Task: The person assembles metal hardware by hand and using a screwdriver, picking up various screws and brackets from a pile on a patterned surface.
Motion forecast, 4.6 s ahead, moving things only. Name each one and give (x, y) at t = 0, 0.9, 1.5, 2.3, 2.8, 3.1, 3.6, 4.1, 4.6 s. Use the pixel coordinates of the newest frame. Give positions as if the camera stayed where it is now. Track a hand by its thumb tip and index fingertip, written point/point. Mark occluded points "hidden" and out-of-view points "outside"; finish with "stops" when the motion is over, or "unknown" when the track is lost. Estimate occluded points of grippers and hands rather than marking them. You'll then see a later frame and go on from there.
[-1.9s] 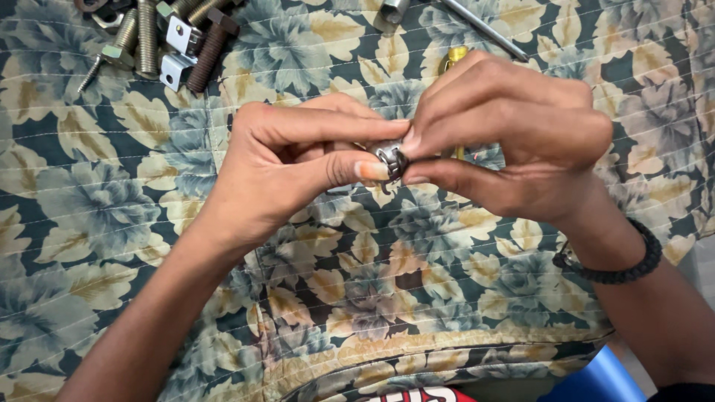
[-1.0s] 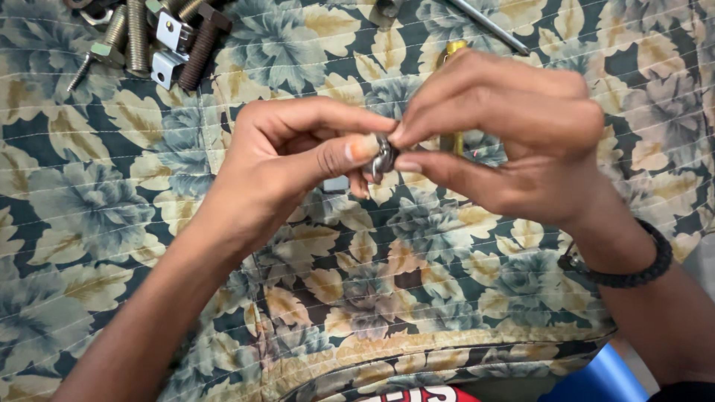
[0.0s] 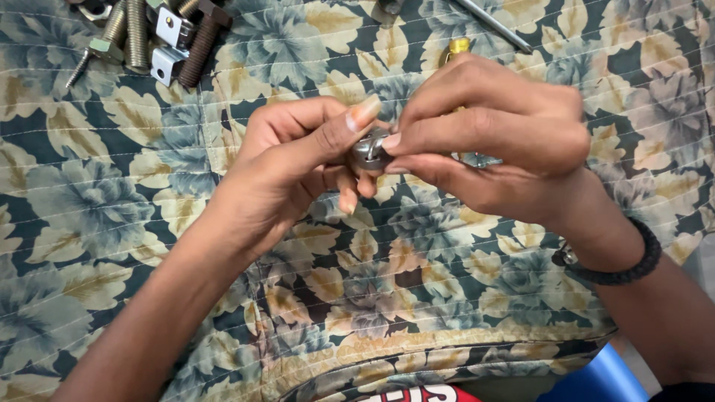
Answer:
small round metal clamp assembly: (371, 152) (364, 146) (382, 144) (366, 139) (376, 152) (383, 162) (385, 161) (390, 163) (396, 159)
left hand: (352, 115)/(371, 147) (348, 103)/(382, 145) (368, 145)/(394, 119) (382, 158)/(397, 118) (360, 153)/(402, 130) (369, 164)/(411, 140) (371, 172)/(417, 133) (372, 166)/(419, 128) (376, 162)/(426, 132)
right hand: (398, 161)/(399, 140) (395, 162)/(394, 140) (404, 160)/(409, 134) (384, 169)/(404, 93) (399, 185)/(402, 134) (399, 192)/(405, 151) (409, 197)/(413, 156) (411, 196)/(418, 158) (419, 187)/(423, 148)

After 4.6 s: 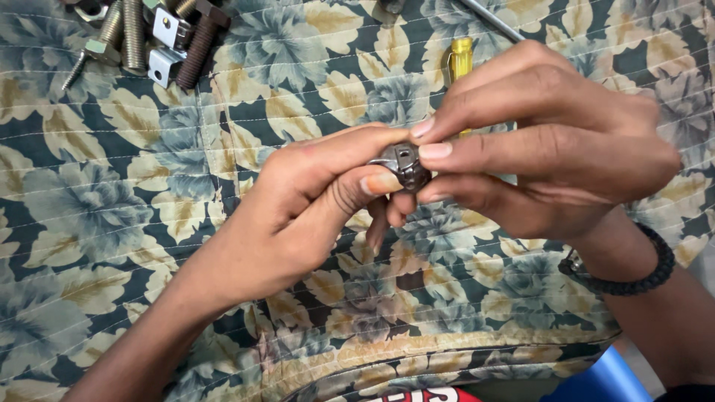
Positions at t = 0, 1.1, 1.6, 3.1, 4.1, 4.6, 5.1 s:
small round metal clamp assembly: (406, 165) (287, 46) (310, 65) (388, 116) (385, 115) stops
tiny silver screw: hidden (345, 135) (390, 94) (409, 109) (425, 88) hidden hidden
left hand: (385, 170)/(438, 135) (260, 48)/(318, 48) (295, 67)/(343, 70) (373, 129)/(412, 119) (373, 127)/(407, 127) (371, 130)/(404, 117) (368, 131)/(403, 118)
right hand: (430, 196)/(436, 155) (367, 154)/(359, 145) (400, 84)/(408, 82) (436, 106)/(442, 74) (460, 107)/(457, 90) (510, 96)/(494, 92) (496, 72)/(490, 63)

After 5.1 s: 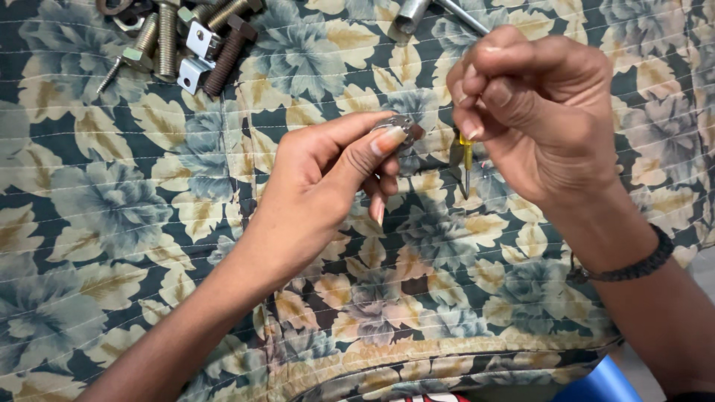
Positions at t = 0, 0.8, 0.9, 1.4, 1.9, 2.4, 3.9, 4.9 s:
small round metal clamp assembly: (402, 130) (406, 128) (406, 129) (397, 129) (401, 128) (399, 143) (384, 132) (388, 133)
left hand: (392, 140)/(420, 132) (396, 137)/(423, 134) (395, 138)/(422, 132) (388, 136)/(420, 132) (391, 138)/(422, 128) (382, 137)/(421, 153) (371, 127)/(398, 152) (374, 128)/(402, 154)
right hand: (506, 94)/(502, 86) (501, 96)/(492, 85) (495, 93)/(485, 79) (463, 107)/(463, 92) (425, 145)/(427, 123) (417, 145)/(416, 127) (398, 136)/(394, 117) (407, 130)/(407, 114)

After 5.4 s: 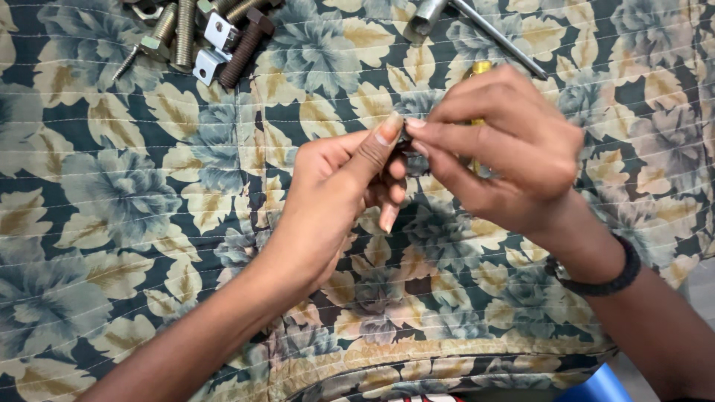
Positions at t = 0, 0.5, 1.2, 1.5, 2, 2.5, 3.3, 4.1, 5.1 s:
small round metal clamp assembly: (403, 137) (402, 134) (408, 132) (411, 133) (422, 133) (419, 138) (416, 145) (408, 138) (408, 137)
left hand: (387, 128)/(412, 163) (385, 125)/(412, 164) (389, 128)/(413, 170) (393, 129)/(417, 167) (396, 134)/(421, 172) (402, 139)/(431, 162) (402, 138)/(424, 169) (394, 129)/(418, 168) (393, 131)/(415, 171)
right hand: (422, 137)/(419, 125) (421, 142)/(415, 133) (420, 130)/(424, 121) (422, 133)/(427, 123) (440, 144)/(446, 122) (440, 138)/(439, 124) (437, 136)/(434, 124) (430, 137)/(420, 122) (427, 141)/(421, 124)

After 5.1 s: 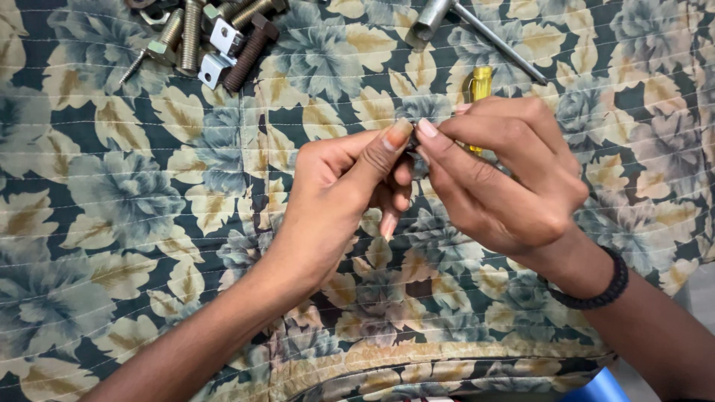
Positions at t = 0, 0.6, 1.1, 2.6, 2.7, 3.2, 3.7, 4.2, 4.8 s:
yellow screwdriver: (480, 95) (480, 95) (480, 95) (602, 51) (597, 55) (589, 63) (596, 65) (592, 74) (592, 73)
left hand: (395, 134)/(418, 174) (399, 134)/(420, 173) (398, 134)/(423, 170) (395, 128)/(430, 154) (391, 125)/(431, 153) (391, 126)/(429, 151) (393, 130)/(432, 153) stops
right hand: (430, 143)/(424, 127) (428, 142)/(429, 127) (443, 143)/(453, 125) (661, 55)/(631, 32) (656, 67)/(638, 37) (642, 78)/(623, 53) (640, 84)/(621, 58) (636, 87)/(613, 65) (630, 87)/(608, 67)

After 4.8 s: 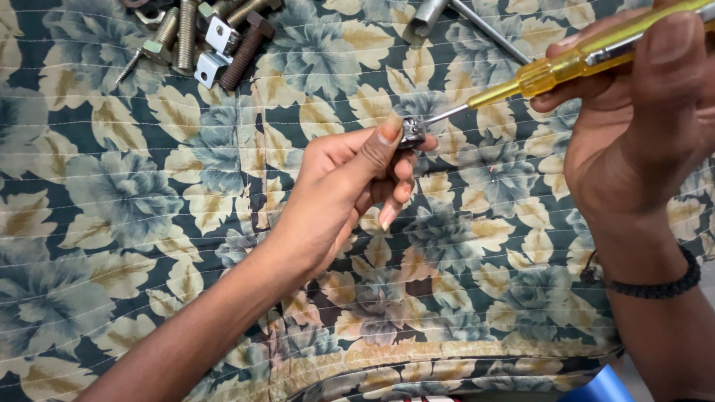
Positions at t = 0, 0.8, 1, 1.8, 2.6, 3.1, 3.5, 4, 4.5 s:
small round metal clamp assembly: (411, 132) (412, 132) (413, 131) (416, 134) (382, 106) (364, 96) (346, 67) (337, 62) (337, 62)
yellow screwdriver: (581, 63) (583, 65) (582, 65) (567, 51) (488, 46) (450, 75) stops
tiny silver screw: (414, 125) (415, 125) (416, 126) (418, 127) (383, 100) (366, 88) (347, 58) (338, 52) (337, 52)
left hand: (390, 128)/(430, 145) (388, 126)/(431, 146) (390, 124)/(432, 145) (393, 129)/(435, 144) (360, 99)/(404, 122) (340, 86)/(386, 104) (316, 56)/(369, 80) (302, 48)/(361, 69) (302, 50)/(363, 72)
right hand: (620, 77)/(598, 57) (617, 77)/(593, 59) (615, 77)/(591, 60) (615, 54)/(589, 44) (552, 4)/outside (483, 153)/(487, 150) (472, 163)/(483, 156) (411, 131)/(419, 121) (396, 131)/(405, 114)

